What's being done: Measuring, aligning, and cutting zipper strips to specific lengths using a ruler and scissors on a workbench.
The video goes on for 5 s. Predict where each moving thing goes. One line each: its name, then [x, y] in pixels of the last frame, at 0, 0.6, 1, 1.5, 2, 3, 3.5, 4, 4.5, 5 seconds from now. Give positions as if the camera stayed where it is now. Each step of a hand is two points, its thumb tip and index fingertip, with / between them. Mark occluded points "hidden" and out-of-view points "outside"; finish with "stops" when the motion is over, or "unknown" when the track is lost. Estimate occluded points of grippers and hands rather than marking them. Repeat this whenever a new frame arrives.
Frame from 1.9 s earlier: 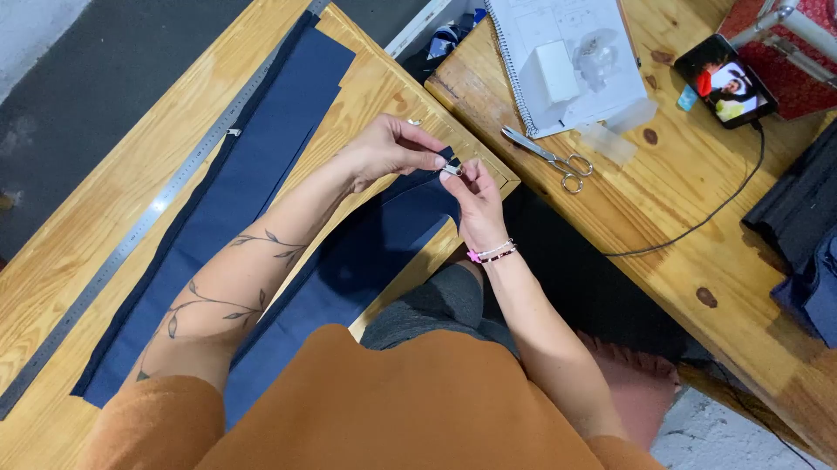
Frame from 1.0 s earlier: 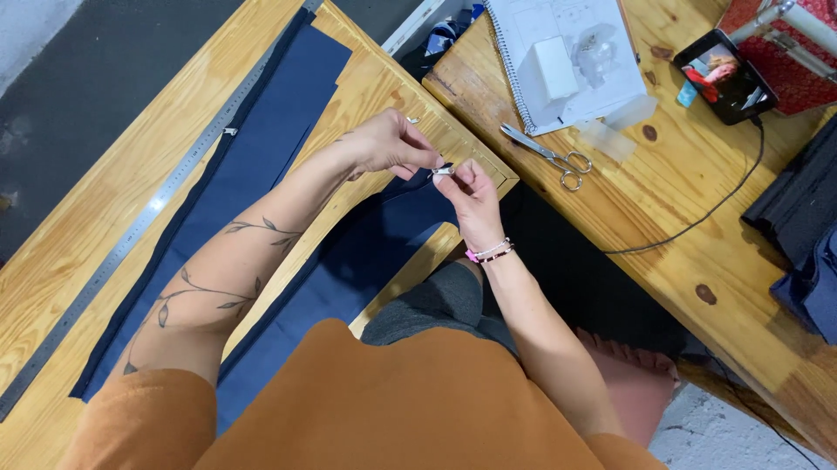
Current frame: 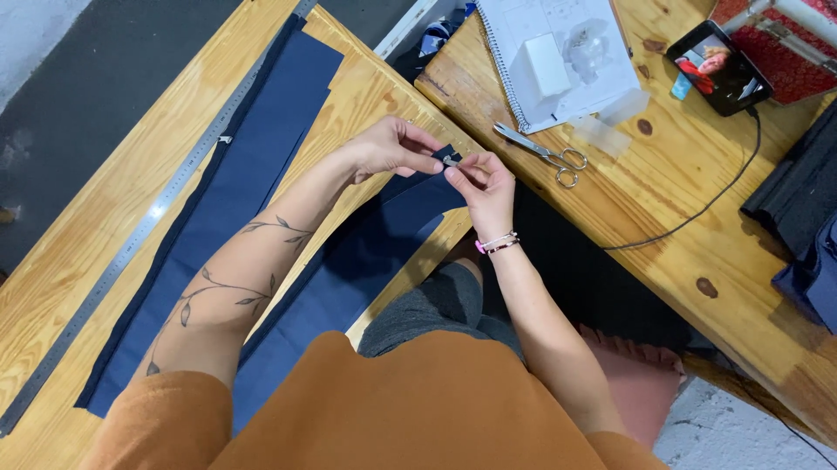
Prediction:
navy fabric strip with zipper: [333, 281] [340, 278] [342, 279] [361, 266] [357, 252] [357, 265] [357, 270] [357, 272] [356, 265] [343, 274]
silver zipper slider: [450, 161] [443, 159] [442, 157] [450, 154] [455, 152] [453, 148] [452, 149] [450, 155] [436, 163] [367, 223]
left hand: [443, 172]/[441, 149] [452, 154]/[453, 143] [450, 146]/[452, 144] [465, 158]/[461, 151] [462, 146]/[465, 140] [459, 143]/[450, 130] [462, 147]/[448, 128] [462, 146]/[449, 130] [466, 144]/[450, 125] [450, 155]/[435, 138]
right hand: [446, 167]/[465, 162] [442, 164]/[453, 157] [445, 159]/[446, 159] [461, 165]/[464, 154] [451, 176]/[455, 169] [454, 154]/[456, 154] [453, 160]/[455, 158] [452, 162]/[453, 159] [438, 168]/[438, 164] [371, 229]/[370, 223]

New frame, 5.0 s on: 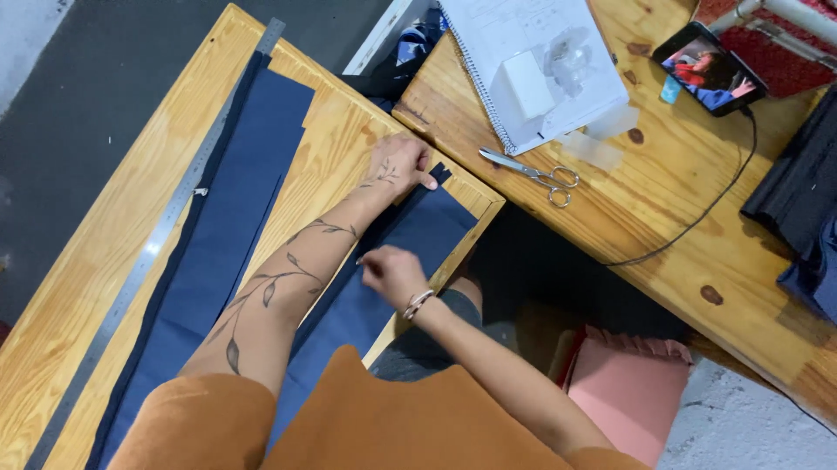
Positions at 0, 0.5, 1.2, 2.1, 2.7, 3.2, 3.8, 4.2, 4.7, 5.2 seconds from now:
navy fabric strip with zipper: [340, 320] [326, 354] [303, 390] [311, 389] [312, 385] [305, 393] [293, 403] [273, 391] [243, 252] [195, 296]
silver zipper slider: [360, 261] [357, 278] [353, 299] [333, 318] [333, 318] [333, 318] [333, 318] [286, 332] [236, 205] [199, 231]
left hand: [438, 185]/[421, 169] [384, 224]/[378, 219] [433, 256]/[380, 240] outside outside outside outside outside [106, 454]/[108, 454] [137, 465]/outside
right hand: [364, 269]/[362, 263] [368, 271]/[365, 263] [357, 311]/[355, 304] [438, 220]/[464, 174] [406, 240]/[430, 228] [409, 235]/[419, 225] [402, 244]/[409, 239] [380, 246]/[380, 225] [308, 77]/[317, 38] [295, 180]/[283, 154]

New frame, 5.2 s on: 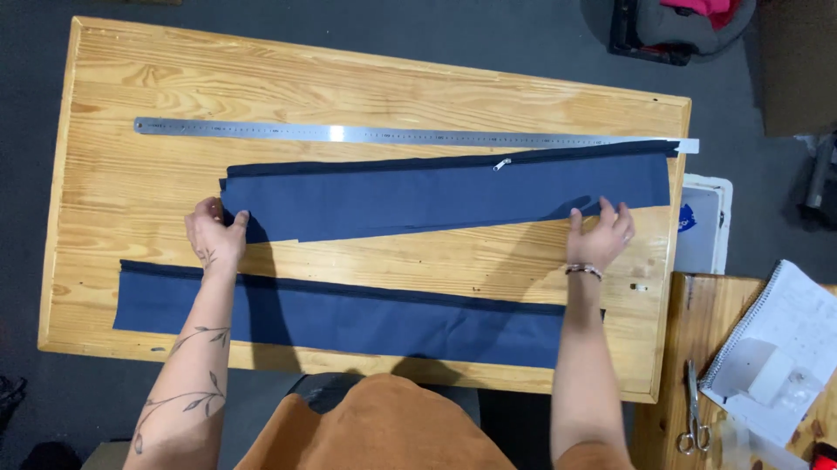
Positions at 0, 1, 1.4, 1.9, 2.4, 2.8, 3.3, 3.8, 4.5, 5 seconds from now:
navy fabric strip with zipper: [447, 193] [423, 172] [423, 172] [423, 172] [423, 172] hidden hidden hidden hidden hidden
navy fabric strip with zipper: [449, 191] [449, 191] [394, 205] [376, 243] [432, 164] [415, 170] [414, 173] [417, 176] [425, 178] [425, 178]
navy fabric strip with zipper: [356, 317] [356, 317] [356, 317] [356, 317] [356, 317] [356, 317] [356, 317] [356, 317] [358, 322] [326, 322]
silver zipper slider: [501, 164] [482, 156] [482, 156] [482, 156] hidden hidden hidden hidden hidden hidden
left hand: [246, 214]/[214, 203] [247, 173]/[233, 168] [329, 205]/[332, 214] [233, 260]/[227, 267] [257, 167]/[255, 160] [292, 179]/[290, 188] [307, 218]/[287, 130] [322, 218]/[330, 141] [348, 250]/[355, 185] [551, 321]/[558, 305]
right hand: [574, 214]/[602, 200] [419, 264]/[427, 235] [402, 238]/[407, 237] [474, 235]/[482, 259] [568, 206]/[584, 200] [532, 202]/[541, 214] [543, 212]/[548, 225] [512, 248]/[525, 245] [573, 336]/[591, 340] [567, 327]/[589, 328]

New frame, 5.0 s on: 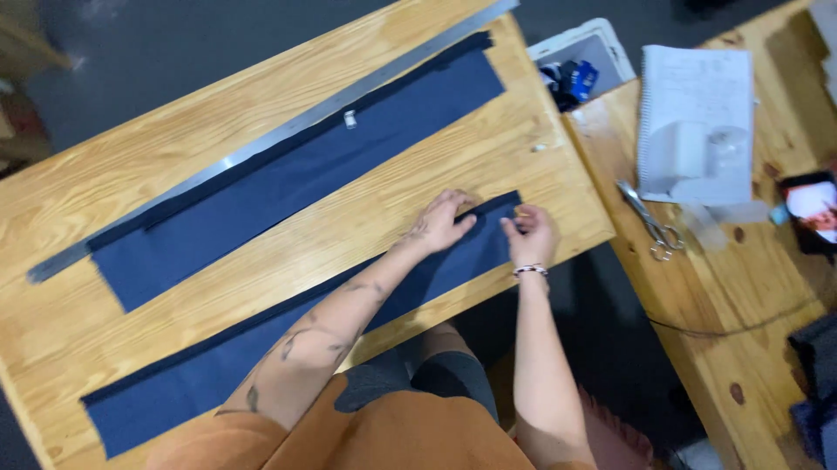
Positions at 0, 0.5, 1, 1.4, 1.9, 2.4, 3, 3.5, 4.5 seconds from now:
navy fabric strip with zipper: [281, 337] [446, 284] [427, 299] [414, 306] [466, 295] [471, 289] [434, 291] [370, 310] [453, 283]
silver scissors: [650, 222] [650, 222] [650, 222] [650, 222] [643, 226] [626, 227] [646, 174] [636, 157] [615, 216]
left hand: [475, 219]/[474, 203] [553, 216]/[548, 206] [565, 208]/[559, 205] [560, 190]/[552, 192] [563, 202]/[557, 202] [570, 202]/[565, 203] [505, 185]/[507, 187] [529, 215]/[528, 217] [579, 216]/[578, 211]
right hand: [503, 218]/[521, 207] [542, 218]/[553, 209] [571, 218]/[575, 212] [572, 214]/[576, 210] [654, 257]/[665, 246] [650, 251]/[652, 247] [650, 204]/[648, 206] [636, 185]/[635, 184] [623, 242]/[663, 207]

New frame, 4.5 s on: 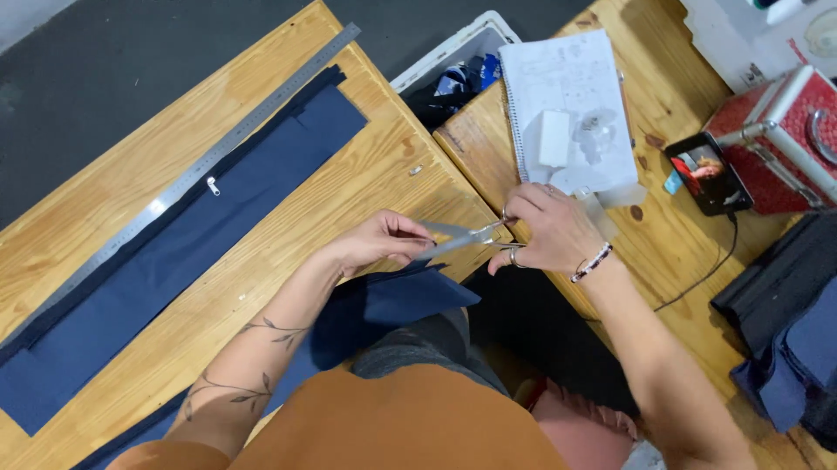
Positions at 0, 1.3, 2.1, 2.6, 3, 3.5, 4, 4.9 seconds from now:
navy fabric strip with zipper: [311, 350] [286, 377] [298, 365] [303, 357] [337, 343] [269, 356] [248, 374] [246, 374]
silver scissors: [479, 236] [460, 276] [452, 260] [519, 212] [510, 220] [478, 255] [474, 278] [470, 283]
left hand: [431, 249]/[433, 242] [431, 275]/[438, 280] [428, 256]/[430, 256] [437, 223]/[438, 225] [445, 221]/[448, 222] [444, 273]/[439, 234] [445, 286]/[443, 224] [443, 292]/[453, 225]
right hand: [483, 266]/[513, 223] [473, 291]/[497, 249] [452, 290]/[483, 257] [459, 237]/[469, 237] [458, 248]/[470, 246] [458, 273]/[494, 272] [478, 316]/[510, 272] [475, 325]/[505, 277]

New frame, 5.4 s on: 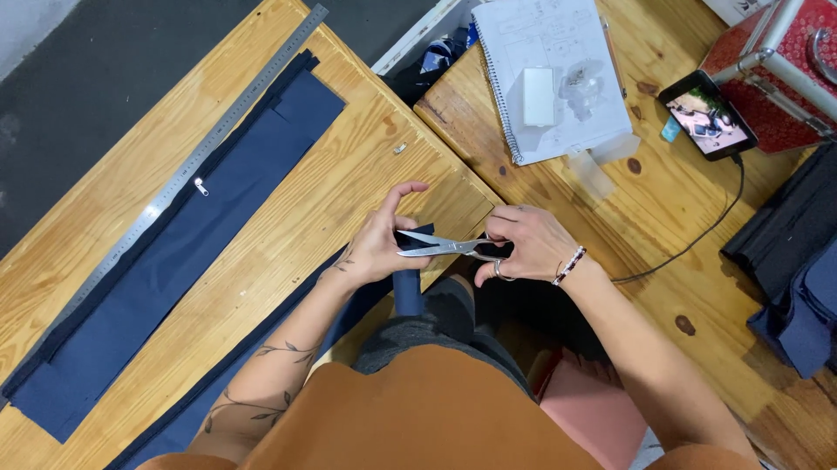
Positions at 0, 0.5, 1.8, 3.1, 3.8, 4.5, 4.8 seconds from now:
navy fabric strip with zipper: [242, 363] [242, 363] [243, 361] [278, 337] [271, 336] [269, 353] [272, 349]
silver scissors: [458, 247] [460, 247] [467, 210] [583, 206] stops
silver zipper slider: [399, 148] [399, 148] [399, 148] [399, 148] [462, 169] [441, 235] [442, 237]
left hand: [431, 263]/[429, 191] [430, 259]/[428, 187] [437, 236]/[421, 185] [418, 219]/[414, 208] [423, 217]/[421, 207] [443, 234]/[437, 218] [442, 235]/[442, 223]
right hand: [471, 286]/[504, 245] [471, 281]/[505, 249] [458, 241]/[494, 237] [433, 172]/[415, 148] [466, 173]/[460, 159] [435, 229]/[432, 218] [444, 238]/[435, 228]

